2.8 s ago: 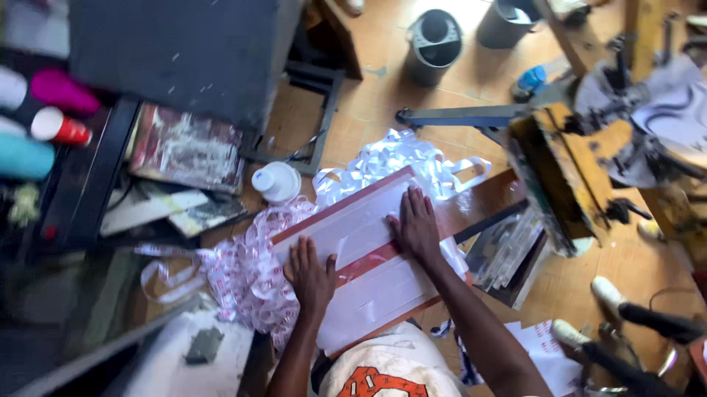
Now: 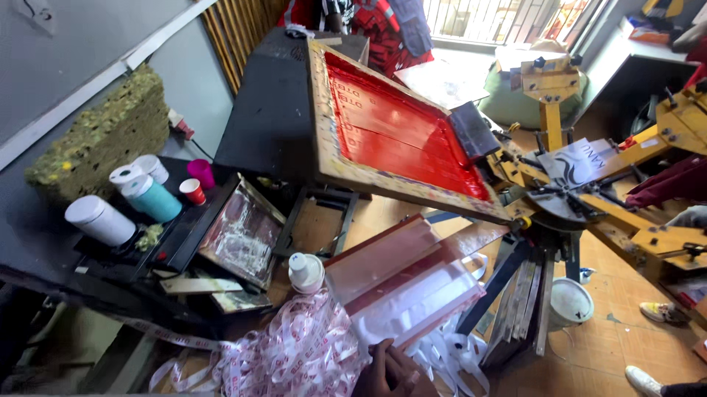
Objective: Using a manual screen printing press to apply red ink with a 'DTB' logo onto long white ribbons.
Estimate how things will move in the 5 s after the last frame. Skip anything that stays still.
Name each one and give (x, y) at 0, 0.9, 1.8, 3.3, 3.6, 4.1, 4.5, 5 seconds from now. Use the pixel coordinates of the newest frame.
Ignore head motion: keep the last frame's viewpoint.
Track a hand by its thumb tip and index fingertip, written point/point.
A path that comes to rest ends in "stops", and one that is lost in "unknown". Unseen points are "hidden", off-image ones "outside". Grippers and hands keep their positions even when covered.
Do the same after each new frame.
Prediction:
wooden printing screen with red ink: (400, 132) (447, 275) (402, 287) (398, 284) (401, 282) (388, 283) (390, 276) (388, 275)
black squeegee: (475, 130) (475, 130) (441, 207) (396, 283) (339, 316) (444, 248) (409, 274) (338, 295)
left hand: (415, 375)/(395, 343) outside (350, 391)/outside outside outside outside (367, 394)/outside (367, 396)/outside

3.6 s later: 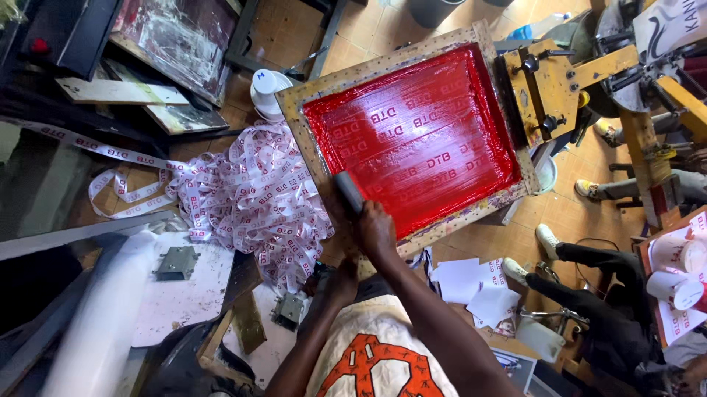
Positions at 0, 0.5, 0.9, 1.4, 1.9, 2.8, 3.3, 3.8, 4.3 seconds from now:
black squeegee: (353, 201) (495, 120) (444, 147) (356, 175) (476, 62) (301, 137) (473, 71) (426, 76) (303, 145)
left hand: (355, 270)/(352, 261) (354, 259)/(347, 274) (354, 257)/(349, 278) (354, 259)/(348, 273) (349, 254)/(351, 267) (354, 262)/(351, 256) (351, 261)/(354, 266) (360, 270)/(353, 260) (360, 256)/(360, 268)
right hand: (362, 224)/(369, 210) (496, 149)/(496, 142) (451, 176)/(452, 172) (372, 203)/(379, 195) (485, 89)/(489, 84) (340, 161)/(344, 150) (487, 95)/(491, 90) (437, 112)/(442, 108) (337, 166)/(349, 155)

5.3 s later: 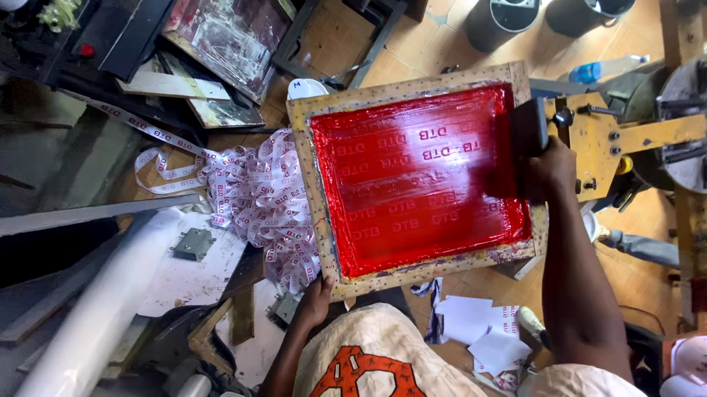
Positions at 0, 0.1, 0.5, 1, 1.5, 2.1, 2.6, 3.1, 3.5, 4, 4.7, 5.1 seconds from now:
wooden printing screen with red ink: (418, 180) (419, 180) (425, 191) (450, 263) hidden (546, 132) (650, 90) (650, 90) (650, 90) (650, 90) hidden hidden
black squeegee: (529, 141) (537, 141) (601, 190) (601, 190) (601, 190) (601, 190) (601, 190) hidden hidden hidden hidden hidden
long white ribbon: hidden hidden hidden hidden (403, 237) (403, 237) (426, 222) (466, 244) (392, 238) (403, 235) (417, 232) (419, 233)
left hand: (331, 277)/(334, 280) (329, 276)/(330, 285) (325, 270)/(327, 282) (312, 314)/(335, 304) (340, 262)/(348, 271) (340, 247)/(345, 247) (344, 249)/(343, 248) (313, 253)/(310, 245) (222, 276)/(222, 276) (185, 275)/(187, 274) (192, 269)/(193, 269) (194, 269)/(194, 270)
right hand: (529, 160)/(540, 148) (536, 159)/(550, 144) (431, 253)/(428, 247) (335, 395)/(333, 382) outside (556, 237)/(560, 237) (521, 204)/(518, 206) (608, 258)/(619, 231) (513, 215)/(517, 217) (504, 208)/(506, 209) stops

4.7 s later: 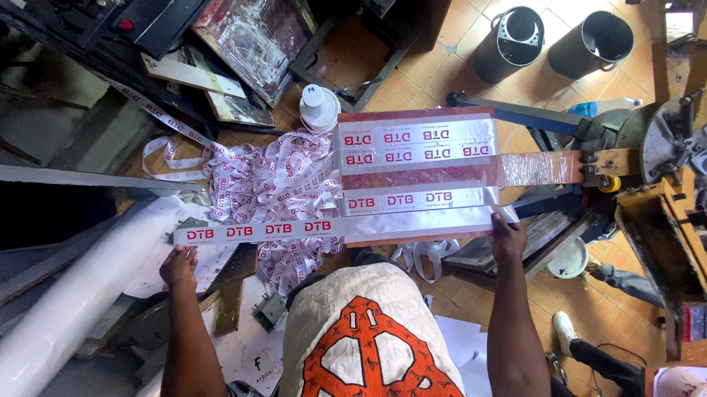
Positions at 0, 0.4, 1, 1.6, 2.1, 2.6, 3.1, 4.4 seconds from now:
long white ribbon: (420, 200) (420, 200) (420, 200) (420, 200) (419, 195) (427, 192) (399, 208) (412, 201)
long white ribbon: (409, 224) (411, 224) (410, 213) (417, 212) (426, 208) stops
left hand: (181, 242)/(182, 243) (182, 243)/(182, 245) (361, 234)/(344, 208) (322, 199)/(336, 213) (340, 209)/(339, 213) (344, 211)/(342, 216) (254, 225)/(256, 229) (220, 224)/(226, 226)
right hand: (497, 212)/(500, 214) (495, 211)/(498, 216) (413, 231)/(416, 218) (506, 190)/(483, 201) (502, 190)/(480, 186) (555, 211)/(553, 195) (520, 202)/(512, 195) (490, 193)/(501, 198)

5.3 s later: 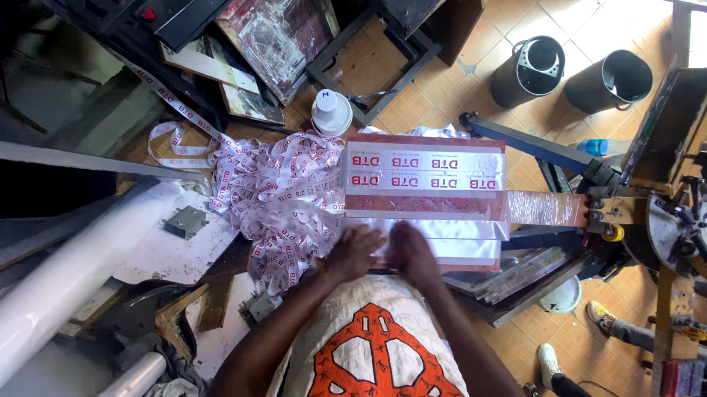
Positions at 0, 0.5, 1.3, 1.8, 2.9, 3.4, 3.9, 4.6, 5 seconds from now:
long white ribbon: (424, 182) (424, 182) (434, 187) (412, 191) (417, 188) (418, 190) stops
left hand: (378, 256)/(381, 234) (332, 186)/(340, 195) (385, 199)/(384, 199) (251, 195)/(252, 195) (181, 198)/(190, 199) (184, 198)/(193, 199) (189, 202)/(196, 202) (382, 220)/(380, 197) (328, 184)/(335, 187)
right hand: (400, 251)/(409, 230) (499, 241)/(508, 239) (506, 210)/(465, 198) (549, 199)/(543, 188) (494, 188)/(508, 188) (494, 190)/(508, 190) (496, 191)/(511, 192) (402, 217)/(402, 205) (483, 206)/(485, 199)

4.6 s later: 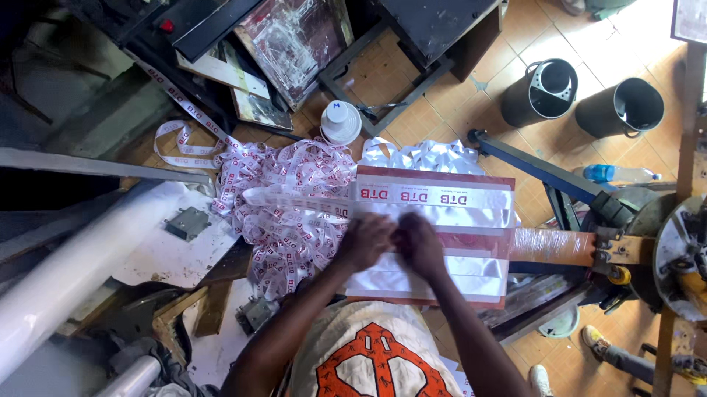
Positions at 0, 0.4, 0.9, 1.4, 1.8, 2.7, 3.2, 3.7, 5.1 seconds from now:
long white ribbon: (433, 197) (433, 197) (433, 197) (431, 202) (417, 195) (424, 200) (425, 201) (424, 202) (469, 206)
left hand: (384, 241)/(383, 217) (331, 199)/(338, 201) (323, 186)/(334, 199) (363, 199)/(364, 200) (323, 192)/(327, 194) (218, 199)/(226, 201) (221, 198)/(230, 200) (224, 197)/(232, 198) (476, 283)/(471, 269)
right hand: (404, 239)/(405, 226) (487, 233)/(489, 226) (470, 241)/(470, 240) (459, 231)/(439, 237) (535, 204)/(518, 194) (494, 204)/(505, 208) (496, 206)/(507, 209) (497, 205)/(506, 213) (454, 289)/(463, 265)

